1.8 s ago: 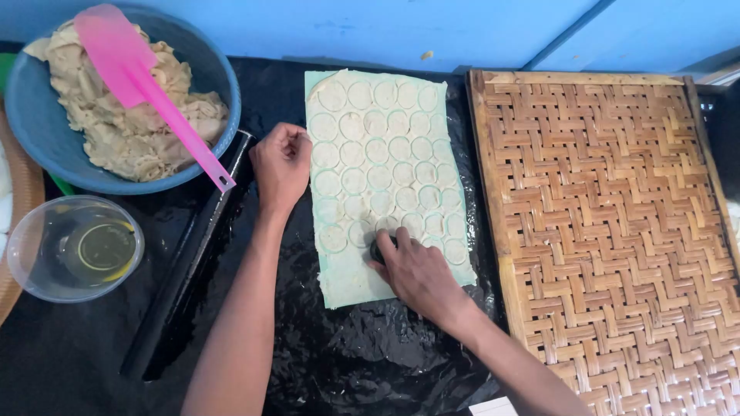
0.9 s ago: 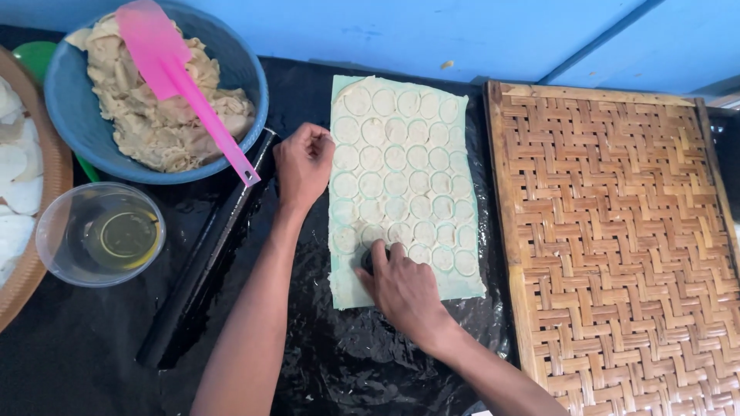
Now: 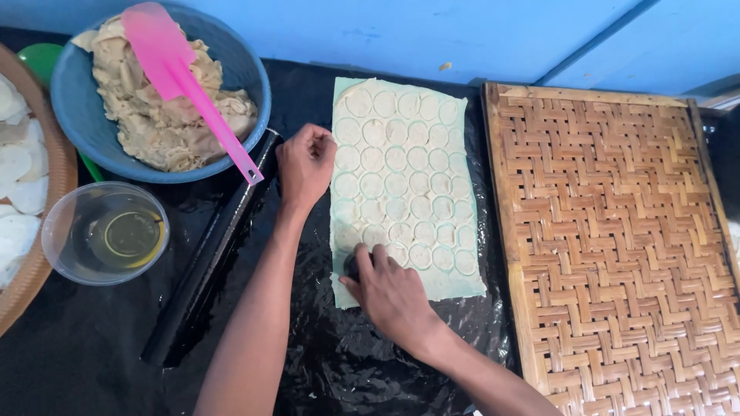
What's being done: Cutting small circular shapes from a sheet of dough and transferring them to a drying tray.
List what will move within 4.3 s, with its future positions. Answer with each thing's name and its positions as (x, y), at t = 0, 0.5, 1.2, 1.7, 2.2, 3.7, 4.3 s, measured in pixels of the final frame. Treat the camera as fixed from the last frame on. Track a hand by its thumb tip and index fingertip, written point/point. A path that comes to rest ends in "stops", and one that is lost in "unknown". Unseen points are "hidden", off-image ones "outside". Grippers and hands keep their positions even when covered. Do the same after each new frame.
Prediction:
small black round cutter: (355, 265) (351, 260) (421, 329) (435, 332) (449, 317) (402, 295) (395, 287)
left hand: (331, 137)/(328, 140) (333, 138)/(330, 141) (335, 152)/(334, 152) (337, 162)/(338, 165) (339, 155)/(341, 154) (341, 146)/(338, 151) (339, 147)/(335, 151)
right hand: (343, 279)/(365, 254) (339, 273)/(359, 249) (412, 332)/(436, 328) (427, 333)/(441, 327) (439, 318)/(458, 312) (389, 304)/(413, 285) (382, 295)/(410, 282)

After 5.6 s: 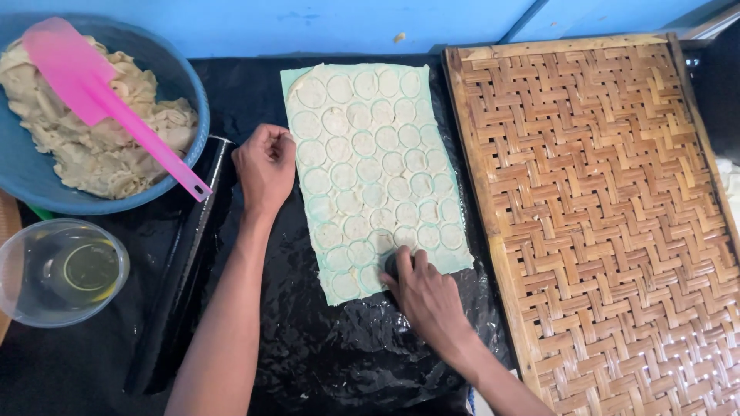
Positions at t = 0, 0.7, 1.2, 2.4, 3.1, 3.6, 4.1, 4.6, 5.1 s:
small black round cutter: (395, 265) (431, 269) (429, 268) (458, 256) (439, 265) (472, 234) (447, 100) (441, 88) (441, 88)
green mat with dough sheet: (372, 180) (372, 180) (372, 180) (372, 180) (372, 180) (368, 182) (376, 220) (370, 242) (368, 227)
left hand: (289, 133)/(288, 139) (283, 131)/(283, 135) (283, 131)/(283, 136) (284, 134)/(284, 139) (284, 134)/(284, 139) (281, 135)/(287, 137) (293, 234)/(292, 217) (285, 281)/(290, 268) (288, 255)/(285, 208)
right hand: (383, 274)/(407, 255) (419, 274)/(443, 257) (417, 281)/(438, 254) (445, 262)/(471, 243) (427, 273)/(450, 255) (461, 230)/(480, 222) (435, 103)/(460, 83) (454, 110)/(472, 73) (410, 247)/(415, 217)

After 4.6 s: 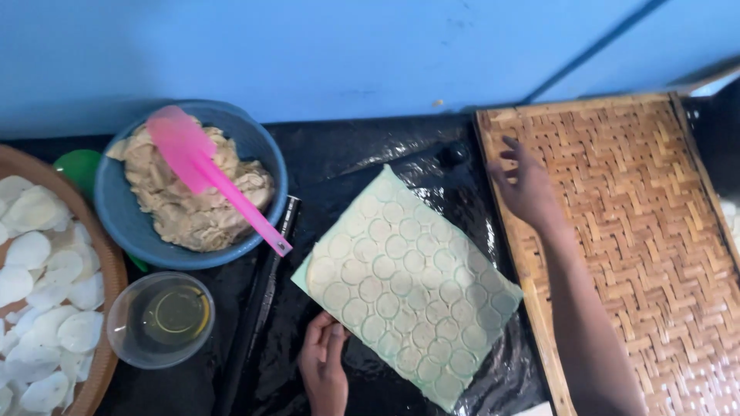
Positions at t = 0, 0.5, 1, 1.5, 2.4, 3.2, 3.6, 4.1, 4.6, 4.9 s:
green mat with dough sheet: (407, 284) (418, 279) (461, 266) (427, 248) (440, 244) stops
pink spatula: (214, 174) (214, 174) (235, 161) (486, 240) (457, 281) (456, 277) (453, 268) (451, 277) (451, 273) (454, 268)
left hand: (335, 325)/(337, 312) (351, 307)/(342, 261) (355, 277)/(374, 252) (339, 226)/(367, 214) (344, 222)/(380, 211) stops
right hand: (487, 168)/(502, 135) (461, 299)/(463, 271) (276, 234)/(304, 208) (521, 295)/(504, 288) (482, 310)/(476, 285) (484, 306)/(475, 278) (481, 297)/(474, 269) (483, 304)/(477, 281) (483, 298)/(475, 276) (482, 287)/(474, 268)

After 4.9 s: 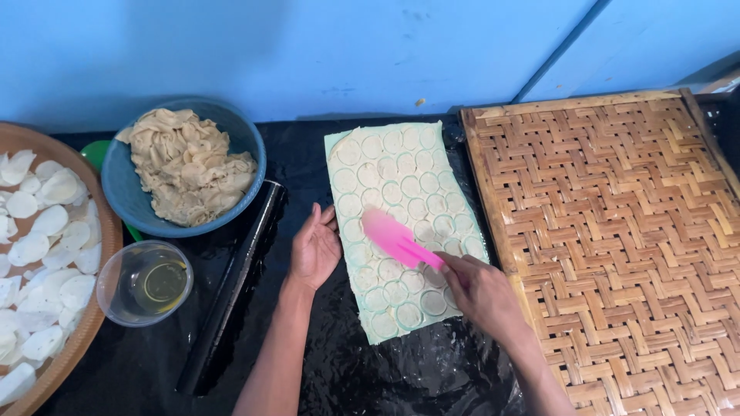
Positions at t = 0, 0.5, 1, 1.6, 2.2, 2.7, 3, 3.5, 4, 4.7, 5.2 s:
pink spatula: (416, 250) (412, 253) (418, 254) (406, 256) (508, 161) (511, 163) (527, 160) (433, 246) (434, 254) (435, 243) (431, 249)
small dough disc: (355, 231) (355, 231) (355, 231) (353, 226) (487, 120) (487, 125) stops
left hand: (313, 204)/(350, 200) (319, 207)/(342, 205) (319, 206)/(347, 200) (318, 207)/(348, 200) (328, 215)/(347, 200) stops
right hand: (443, 268)/(440, 252) (445, 273)/(438, 264) (443, 270)/(445, 261) (433, 273)/(422, 273) (523, 183)/(518, 180) (525, 182)/(528, 176) (541, 184)/(545, 171) (458, 274)/(460, 255) (458, 280)/(460, 261) (455, 267)/(457, 249) (457, 275)/(459, 259)

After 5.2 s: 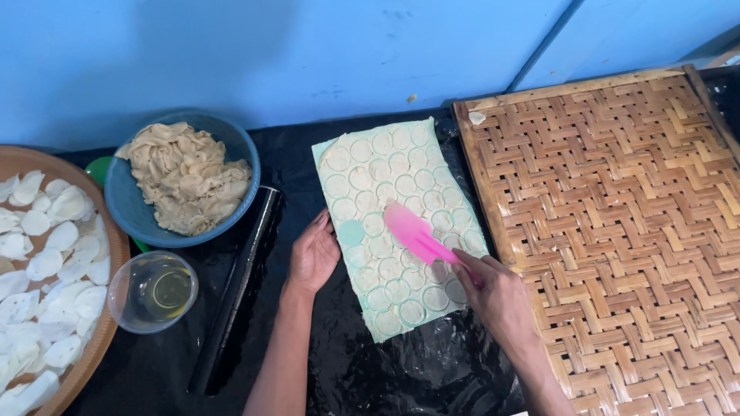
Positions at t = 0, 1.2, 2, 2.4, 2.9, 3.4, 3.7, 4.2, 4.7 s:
pink spatula: (430, 244) (422, 243) (511, 153) (522, 150) (461, 221) (448, 244) (445, 247) (444, 241) (438, 244)
small dough disc: (373, 224) (374, 215) (488, 113) stops
right hand: (457, 269)/(459, 252) (453, 269)/(443, 258) (523, 176)/(525, 174) (532, 176)/(539, 161) (489, 251)/(491, 235) (472, 271)/(475, 254) (466, 272)/(469, 254) (463, 265)/(466, 249) (461, 266)/(464, 253)

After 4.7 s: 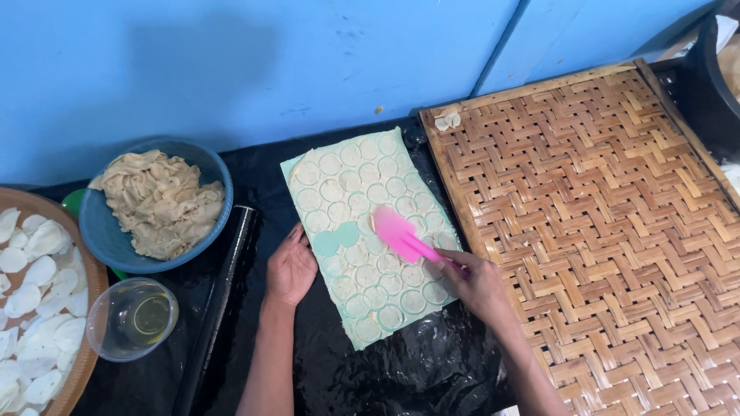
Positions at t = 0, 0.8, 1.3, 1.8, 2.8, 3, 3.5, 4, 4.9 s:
pink spatula: (417, 245) (415, 248) (477, 172) (489, 149) (454, 187) (425, 247) (411, 266) (408, 245) (413, 246)
small dough disc: (368, 224) (365, 223) (444, 132) (460, 112) stops
right hand: (440, 265)/(443, 251) (440, 269)/(434, 260) (496, 198)/(496, 188) (500, 168)/(503, 163) (479, 216)/(483, 202) (454, 273)/(453, 258) (436, 288)/(435, 268) (434, 267)/(431, 250) (439, 271)/(440, 254)

